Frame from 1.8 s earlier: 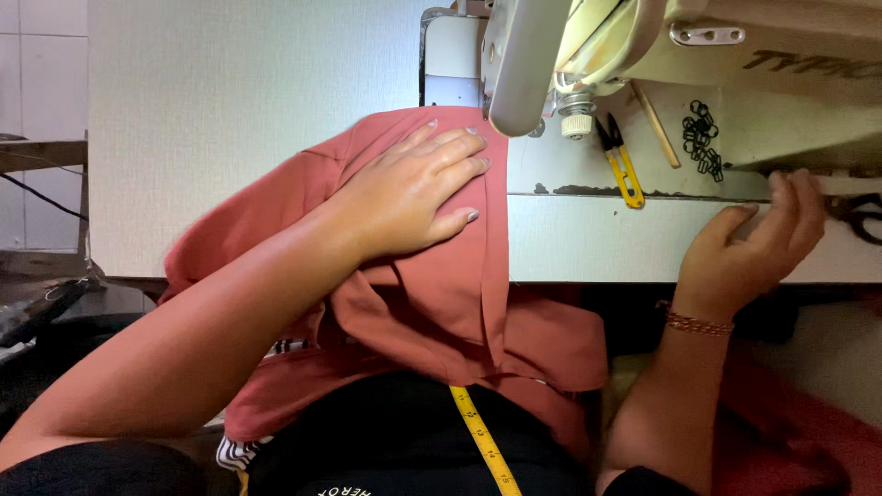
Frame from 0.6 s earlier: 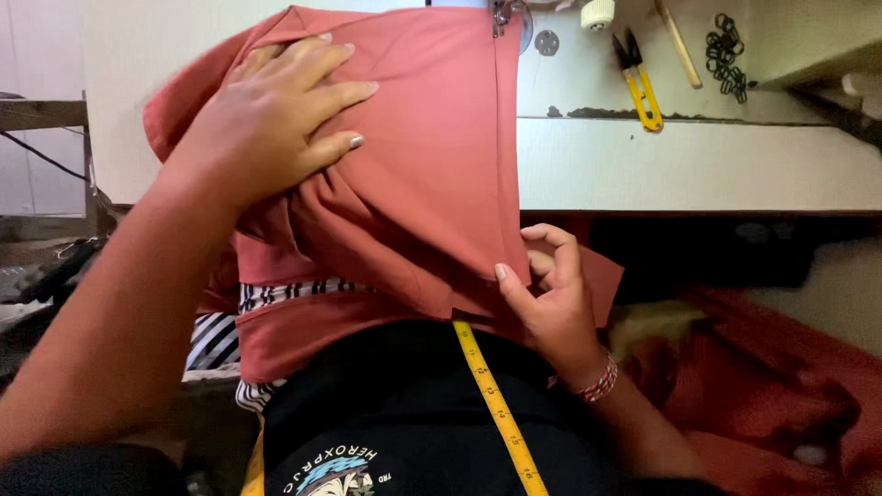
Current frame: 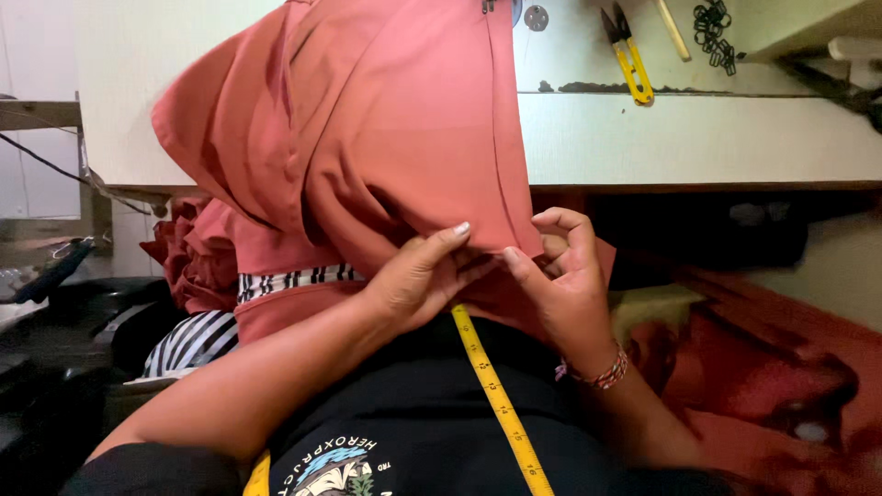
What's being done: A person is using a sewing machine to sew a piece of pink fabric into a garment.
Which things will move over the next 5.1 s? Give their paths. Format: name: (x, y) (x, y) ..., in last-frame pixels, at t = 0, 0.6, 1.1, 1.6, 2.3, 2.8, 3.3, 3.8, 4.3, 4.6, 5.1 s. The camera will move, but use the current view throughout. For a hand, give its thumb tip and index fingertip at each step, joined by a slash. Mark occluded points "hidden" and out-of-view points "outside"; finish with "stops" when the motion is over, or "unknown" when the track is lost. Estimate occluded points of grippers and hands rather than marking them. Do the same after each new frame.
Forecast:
pink fabric garment: (372, 145) (373, 146) (371, 147) (365, 151) (364, 152) (362, 148) (365, 147) (362, 142) (367, 144) (383, 143) (328, 135)
left hand: (470, 230)/(479, 216) (506, 250)/(504, 253) (508, 247)/(517, 241) (504, 252)/(515, 253) (506, 247)/(512, 248) (500, 243)/(511, 247) (498, 242)/(510, 247) (478, 263)/(461, 289) (369, 121)/(368, 48) (374, 106)/(406, 42) (444, 143)/(469, 91)
right hand: (514, 247)/(539, 218) (519, 249)/(540, 239) (535, 242)/(549, 247) (513, 250)/(518, 250) (523, 245)/(523, 232) (502, 243)/(509, 229) (499, 258)/(501, 243) (502, 258)/(490, 254) (503, 264)/(493, 261) (482, 264)/(477, 258) (477, 267)/(477, 262)

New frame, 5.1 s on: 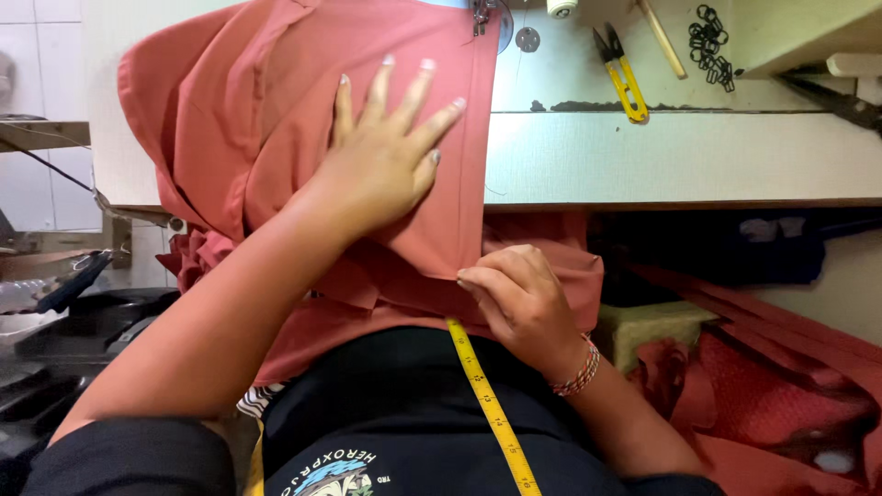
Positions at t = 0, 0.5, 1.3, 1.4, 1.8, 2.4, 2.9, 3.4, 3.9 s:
pink fabric garment: (317, 152) (336, 152) (336, 151) (336, 151) (329, 148) (336, 140) (334, 145) (325, 146) (334, 131)
left hand: (434, 158)/(459, 107) (436, 240)/(481, 212) (445, 247)/(471, 241) (460, 220)/(491, 191) (474, 115)/(463, 52) (471, 194)/(498, 152) (457, 232)/(482, 197) (456, 84)/(461, 70) (438, 69)/(454, 67)
right hand: (465, 282)/(464, 276) (470, 283)/(467, 276) (476, 283)/(472, 277) (478, 284)/(473, 278) (492, 288)/(487, 277) stops

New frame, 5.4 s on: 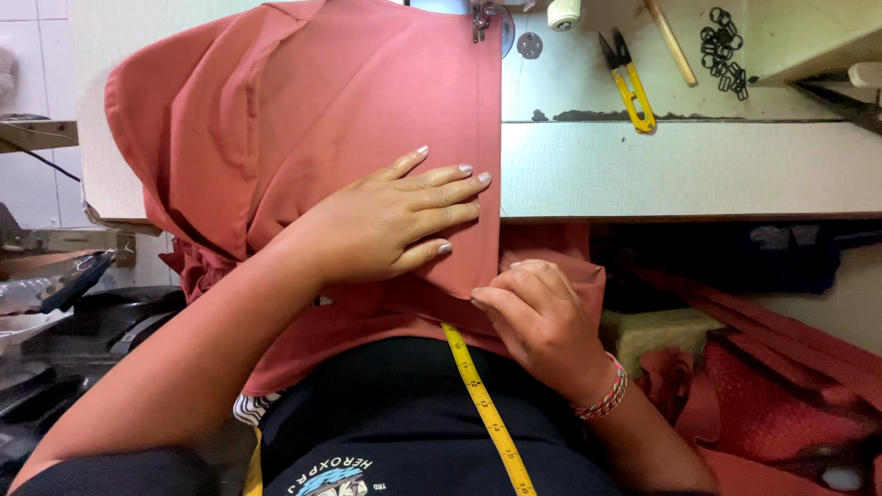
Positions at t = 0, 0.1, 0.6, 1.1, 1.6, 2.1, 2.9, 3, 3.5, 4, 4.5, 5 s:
pink fabric garment: (331, 154) (329, 154) (324, 131) (320, 102) (333, 126) (334, 124) (331, 122) (329, 123) (330, 123) (333, 118) (326, 117) (305, 98)
left hand: (448, 248)/(478, 213) (447, 247)/(478, 213) (448, 208)/(480, 169) (447, 162)/(481, 124) (477, 185)/(474, 184) (476, 181)/(469, 186) (460, 190)/(463, 166) (454, 193)/(463, 157) (450, 193)/(463, 194) (455, 181)/(453, 199) (457, 175)/(453, 183) (455, 120)/(459, 125)
right hand: (489, 300)/(477, 293) (486, 298)/(475, 292) (486, 256)/(481, 250) (484, 208)/(484, 206) (492, 196)/(495, 196) (493, 194)/(494, 182) (489, 203)/(483, 201) (490, 203)/(485, 200) (489, 202)/(486, 199) (488, 200)/(484, 200) (483, 177)/(482, 177) (491, 109)/(487, 118)

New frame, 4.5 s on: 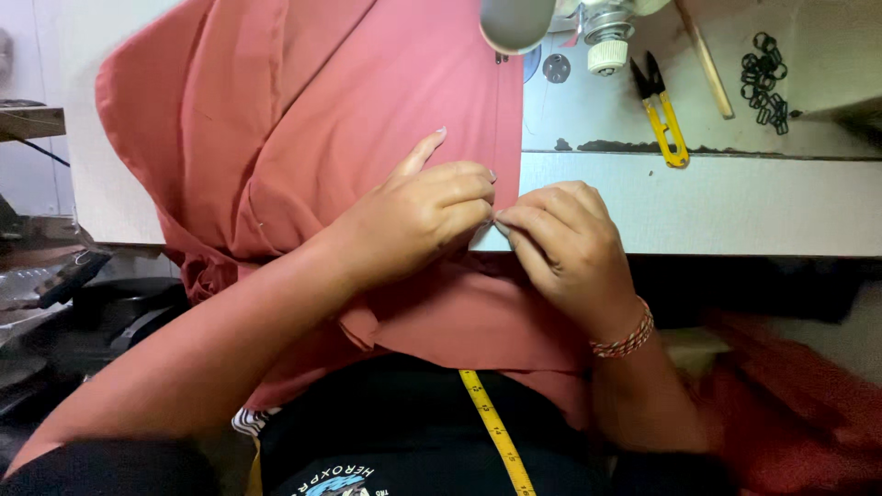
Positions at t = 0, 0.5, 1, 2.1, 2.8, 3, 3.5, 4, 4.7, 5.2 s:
pink fabric garment: (335, 149) (313, 128) (300, 105) (292, 103) (291, 102) (293, 101) stops
left hand: (474, 213)/(469, 221) (474, 152)/(478, 158) (469, 121)/(484, 116) (450, 113)/(482, 111) (448, 112)/(474, 116) (450, 115)/(483, 112) (453, 117)/(483, 114) (454, 117)/(486, 112) (456, 119)/(478, 114) (460, 97)/(467, 111)
right hand: (503, 218)/(502, 219) (515, 146)/(510, 156) (531, 122)/(504, 109) (529, 118)/(517, 108) (526, 116)/(517, 101) (525, 114)/(513, 101) (522, 113)/(509, 108) (533, 111)/(522, 102) (520, 112)/(517, 119) (523, 111)/(526, 99)

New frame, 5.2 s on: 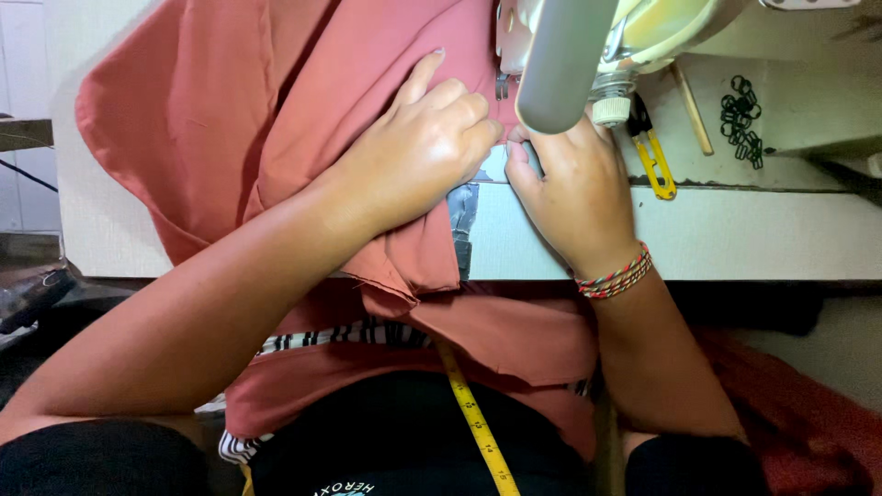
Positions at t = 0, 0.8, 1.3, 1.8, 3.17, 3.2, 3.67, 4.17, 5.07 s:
left hand: (460, 131)/(467, 145) (475, 126)/(499, 132) (478, 127)/(472, 140) (469, 133)/(479, 146) (455, 88)/(457, 123) (454, 89)/(458, 122) (448, 94)/(459, 117) (448, 88)/(461, 109) (451, 85)/(466, 94)
right hand: (521, 146)/(524, 135) (508, 144)/(516, 138) (521, 140)/(531, 143) (515, 146)/(520, 135) (535, 130)/(530, 110) (536, 129)/(532, 113) (561, 141)/(543, 124) (875, 193)/(875, 183) (836, 213)/outside

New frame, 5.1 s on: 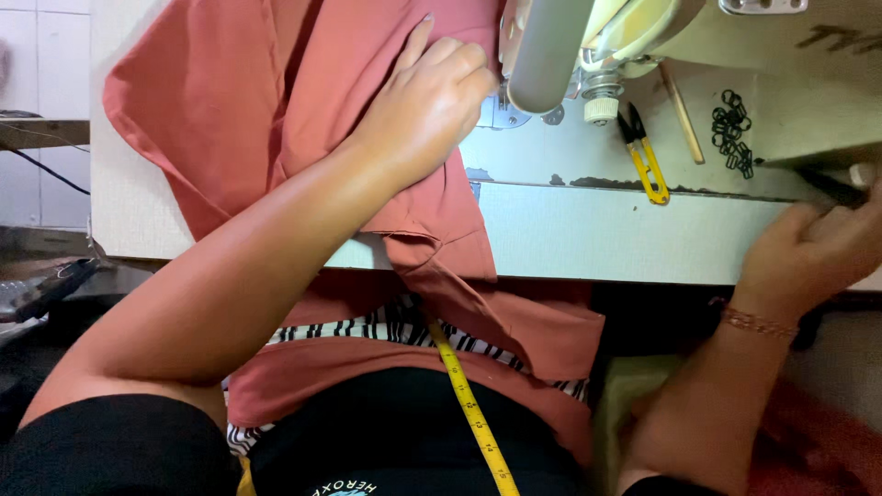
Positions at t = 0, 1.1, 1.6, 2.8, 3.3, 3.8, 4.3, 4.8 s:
pink fabric garment: (310, 121) (254, 136) (253, 145) (234, 209) (231, 211) (250, 201) stops
yellow thread snips: (644, 157) (509, 193) (462, 129) (500, 182) (530, 161) (494, 181) (480, 188) (467, 219)
left hand: (456, 93)/(470, 102) (435, 38)/(426, 39) (430, 64)/(420, 59) (365, 150)/(391, 119) (354, 154)/(384, 117) (315, 153)/(361, 121) (311, 163)/(354, 137) (314, 166)/(356, 128)
right hand: (816, 221)/(869, 170) (504, 160)/(477, 159) (453, 96)/(452, 121) (450, 200)/(456, 172) (476, 143)/(482, 136) (441, 184)/(447, 173) (437, 185)/(442, 194) (414, 218)/(431, 210)

